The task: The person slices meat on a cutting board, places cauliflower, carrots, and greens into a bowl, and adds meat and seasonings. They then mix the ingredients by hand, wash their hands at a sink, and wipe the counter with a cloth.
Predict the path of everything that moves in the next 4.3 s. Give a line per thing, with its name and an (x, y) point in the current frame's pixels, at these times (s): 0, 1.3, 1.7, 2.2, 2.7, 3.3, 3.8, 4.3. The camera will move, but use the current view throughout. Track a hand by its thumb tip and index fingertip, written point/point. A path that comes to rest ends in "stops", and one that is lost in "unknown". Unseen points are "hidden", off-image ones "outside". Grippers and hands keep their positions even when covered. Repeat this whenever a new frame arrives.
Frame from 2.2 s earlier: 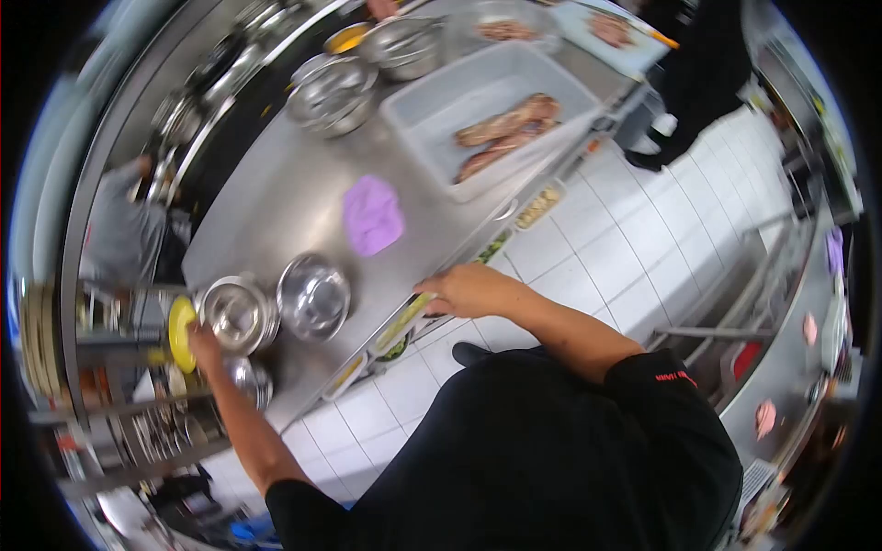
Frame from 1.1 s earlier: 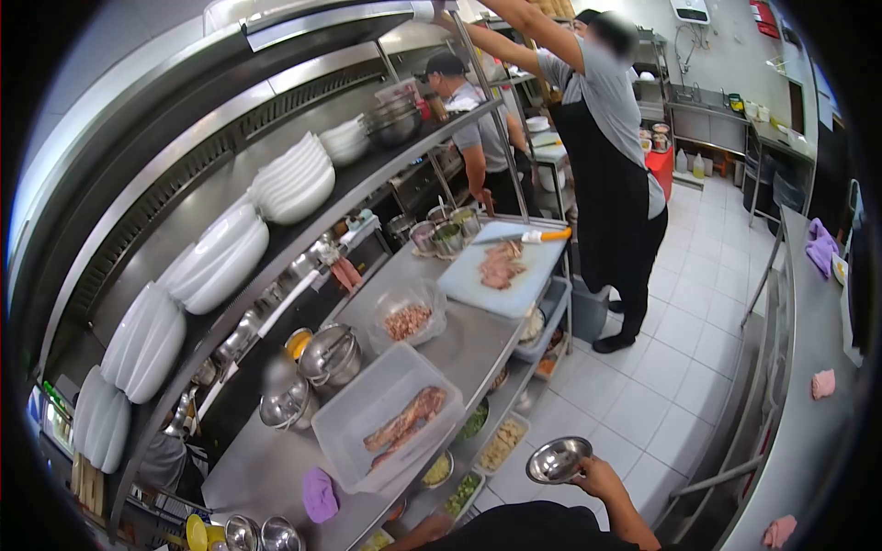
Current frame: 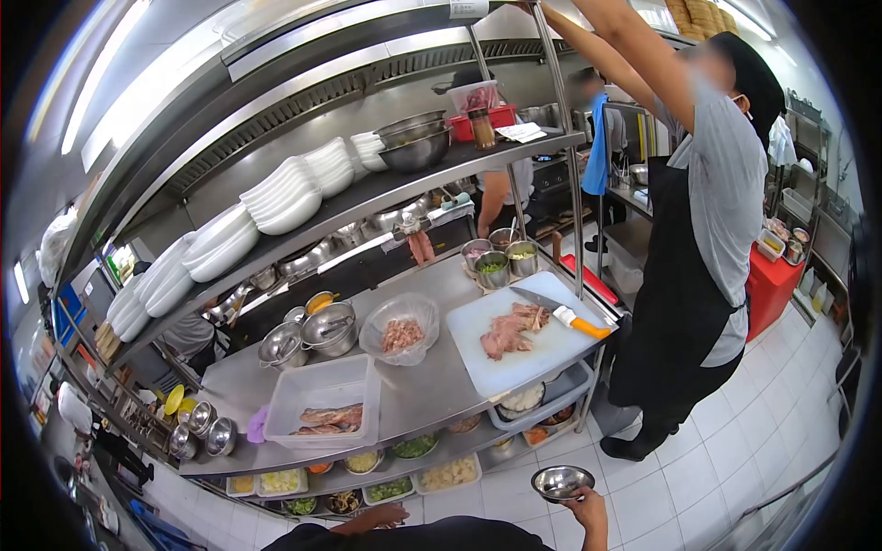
small steel bowl: (562, 482) (456, 508) (464, 510) (461, 493) stops
handful of cauliflower florets: hidden hidden (464, 456) (465, 497) (460, 495) stops
handful of cauliflower florets: hidden hidden hidden hidden hidden hidden (448, 482) (468, 491)
left hand: (410, 513)/(408, 513) (441, 477)/(441, 467) (462, 466)/(464, 457) (449, 484)/(454, 476) (429, 462)/(434, 454) (434, 461)/(434, 454) (440, 480)/(443, 478) (448, 480)/(453, 473)
right hand: (562, 503)/(575, 498) (458, 527)/(462, 521) (464, 526)/(468, 521) (460, 511)/(462, 507) stops

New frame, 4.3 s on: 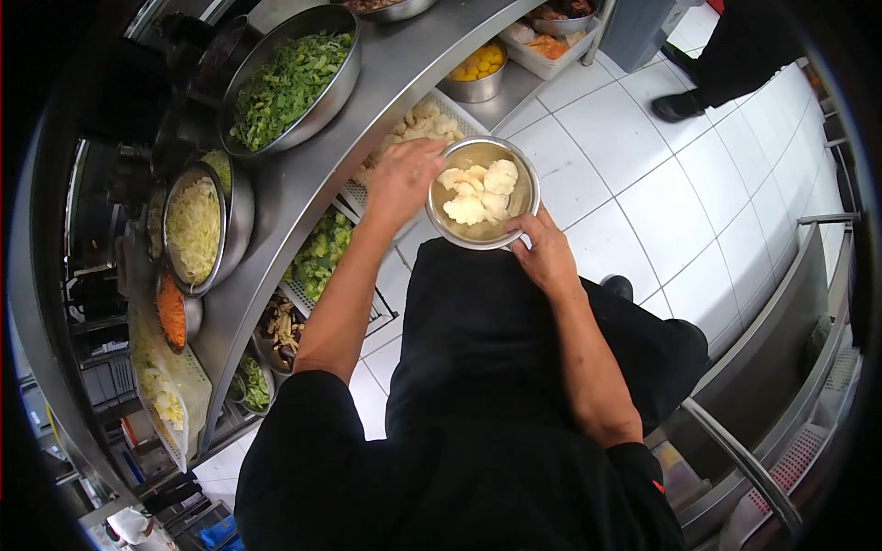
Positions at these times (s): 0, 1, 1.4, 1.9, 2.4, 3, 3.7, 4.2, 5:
small steel bowl: (482, 191) hidden hidden hidden (40, 242) stops
handful of cauliflower florets: (473, 207) hidden hidden (27, 296) (42, 243) stops
handful of cauliflower florets: (496, 176) hidden hidden hidden (42, 235) stops

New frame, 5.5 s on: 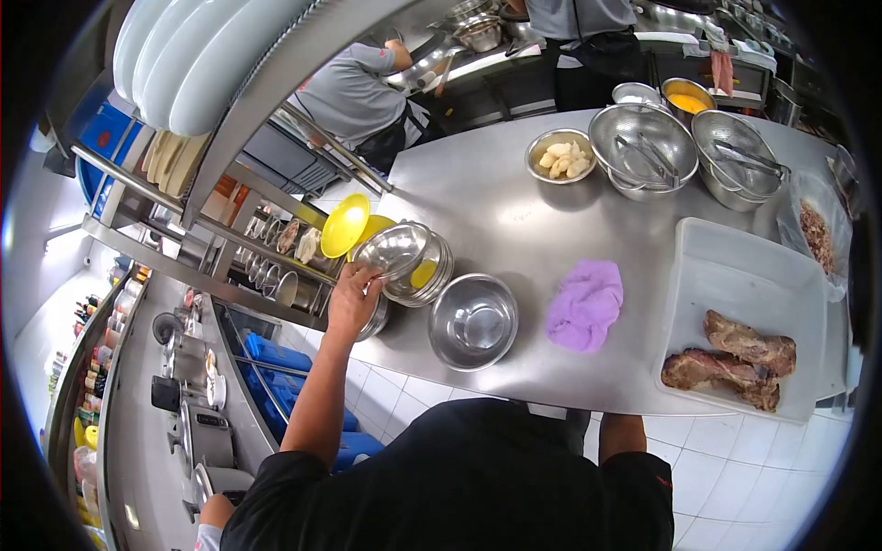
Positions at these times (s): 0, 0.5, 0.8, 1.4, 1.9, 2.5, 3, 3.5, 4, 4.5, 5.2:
small steel bowl: (391, 253) (389, 247) (383, 268) (346, 276) (325, 291) (280, 346) (266, 341) (295, 344) (306, 333) (323, 308) (332, 303)
julienned carrots: hidden (664, 434) (567, 431) (329, 288) (309, 305) (271, 352) (255, 344) (284, 351) (297, 338) (317, 310) (321, 308)
left hand: (383, 280)/(378, 272) (366, 282)/(367, 271) (355, 300)/(354, 292) (323, 308)/(318, 299) (230, 334)/(232, 309) (166, 327)/(170, 318) (163, 294)/(164, 287) (174, 308)/(177, 302) (187, 320)/(190, 314) (296, 313)/(292, 298) (305, 296)/(309, 290)
right hand: (634, 366)/(636, 364) (669, 429)/(667, 426) (557, 433)/(579, 422) (336, 279)/(338, 258) (327, 321)/(311, 305) (286, 354)/(271, 338) (267, 344)/(254, 332) (300, 350)/(284, 336) (318, 342)/(299, 328) (338, 327)/(321, 312) (346, 318)/(331, 302)

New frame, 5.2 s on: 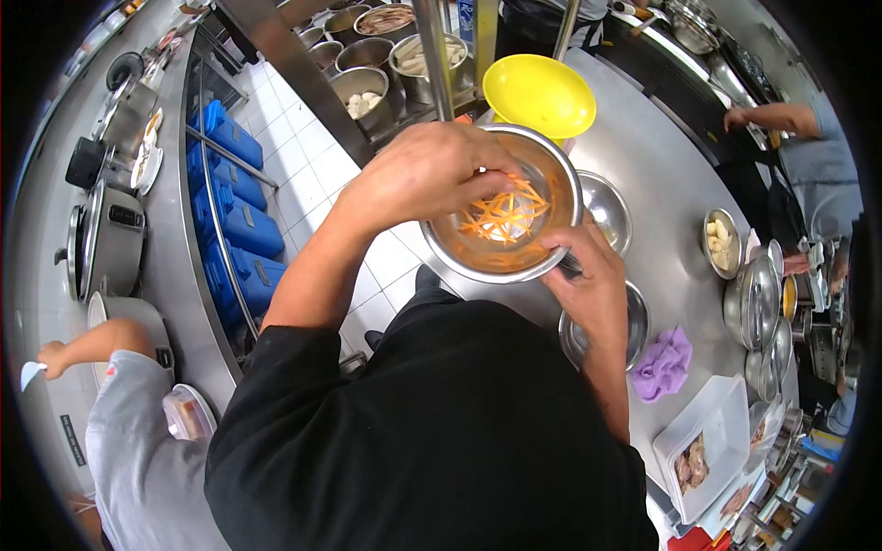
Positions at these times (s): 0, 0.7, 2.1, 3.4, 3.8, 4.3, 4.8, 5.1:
small steel bowl: (502, 204) (399, 223) (212, 43) (212, 26) (210, 25) (209, 28) (214, 28) (218, 27)
julienned carrots: (502, 215) (402, 230) (211, 46) (209, 31) (208, 29) (205, 36) (210, 35) (213, 34)
sliced green vegetables: hidden hidden hidden outside outside (197, 24) (209, 29) (215, 32)
left hand: (504, 186)/(508, 174) (327, 155)/(340, 136) outside outside outside (198, 13)/(207, 9) unknown
right hand: (542, 267)/(550, 238) (460, 269)/(453, 236) (220, 57)/(219, 39) (200, 49)/(200, 35) stops

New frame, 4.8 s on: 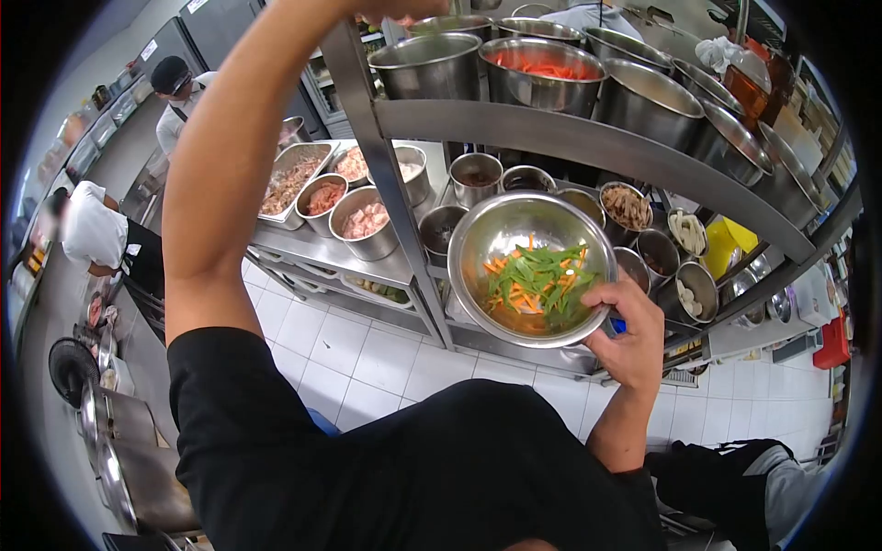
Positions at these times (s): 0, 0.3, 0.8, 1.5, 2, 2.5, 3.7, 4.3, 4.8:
small steel bowl: (542, 271) (546, 269) (561, 273) (555, 277) (555, 282) (548, 293) (574, 273) (589, 268) (605, 274)
sliced green vegetables: (554, 276) (557, 280) (570, 285) (567, 290) (580, 290) (573, 305) (597, 284) (610, 288) (627, 291)
red pepper strips: hidden hidden (538, 60) (530, 4) (554, 296) (546, 308) (577, 286) (592, 283) (600, 286)

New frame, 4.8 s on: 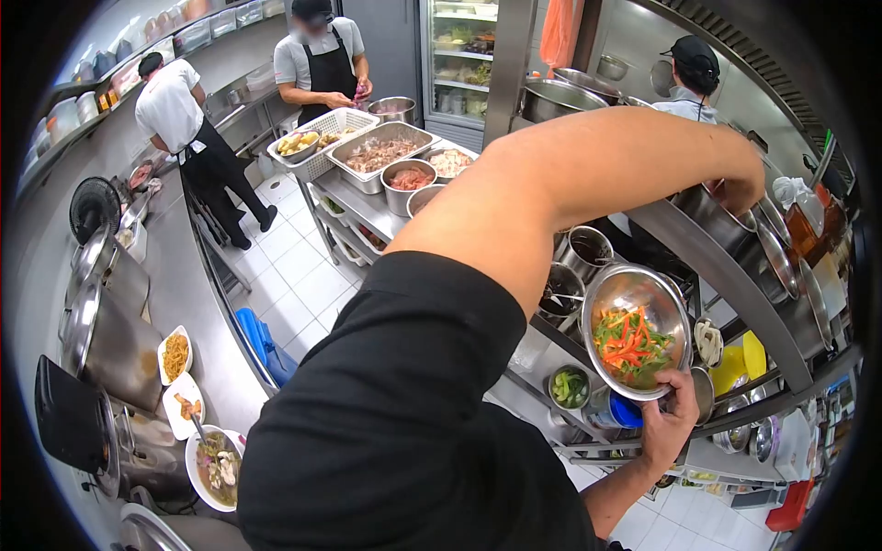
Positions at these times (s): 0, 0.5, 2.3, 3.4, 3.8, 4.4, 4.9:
small steel bowl: (635, 332) (650, 347) (677, 345) (690, 387) (704, 390) (705, 397) (704, 400)
sliced green vegetables: (648, 353) (665, 368) (684, 365) (692, 410) (708, 409) (708, 418) (700, 421)
red pepper strips: (627, 340) (647, 356) (671, 356) (677, 402) (693, 401) (692, 410) (691, 412)
pale bamboo shoot strips: hidden (727, 197) (735, 272) (694, 391) (708, 396) (707, 404) (707, 404)
left hand: (722, 210)/(717, 207) (736, 202)/(732, 188) (759, 274)/(749, 267) (762, 235)/(757, 227) (770, 215)/(766, 208) (769, 196)/(769, 194) (763, 359)/(764, 363)
right hand: (640, 392)/(658, 377) (651, 408)/(672, 392) (672, 402)/(691, 392) (685, 439)/(705, 425) (703, 440)/(718, 427) (702, 449)/(718, 436) (688, 451)/(707, 439)

